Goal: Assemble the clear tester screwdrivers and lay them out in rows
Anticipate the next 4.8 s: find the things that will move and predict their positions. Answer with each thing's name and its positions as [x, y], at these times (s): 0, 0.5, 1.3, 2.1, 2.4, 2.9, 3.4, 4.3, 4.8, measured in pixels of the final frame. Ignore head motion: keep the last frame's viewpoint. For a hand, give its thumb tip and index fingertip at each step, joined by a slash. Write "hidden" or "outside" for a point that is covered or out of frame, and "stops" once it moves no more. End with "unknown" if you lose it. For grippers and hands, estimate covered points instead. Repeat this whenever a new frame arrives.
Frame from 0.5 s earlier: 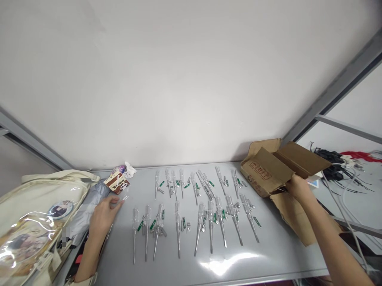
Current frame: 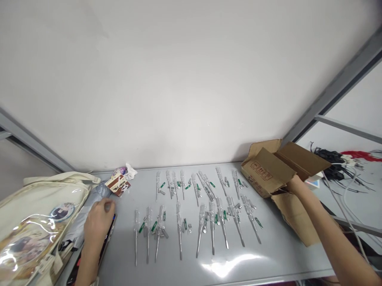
clear tester screwdriver: hidden hidden [178, 227] [168, 248] [173, 250] [149, 224] [146, 218] [145, 216] [148, 209]
clear tester screwdriver: [205, 187] [205, 187] [205, 187] [205, 187] [205, 185] [210, 187] [191, 219] [189, 223] [188, 216]
left hand: [114, 202]/[113, 203] [128, 225]/[128, 222] [180, 212]/[186, 212] [171, 226]/[179, 234] [175, 228]/[184, 236] [159, 219]/[159, 226] [156, 206]/[146, 222] [163, 208]/[157, 221] [164, 205]/[159, 218]

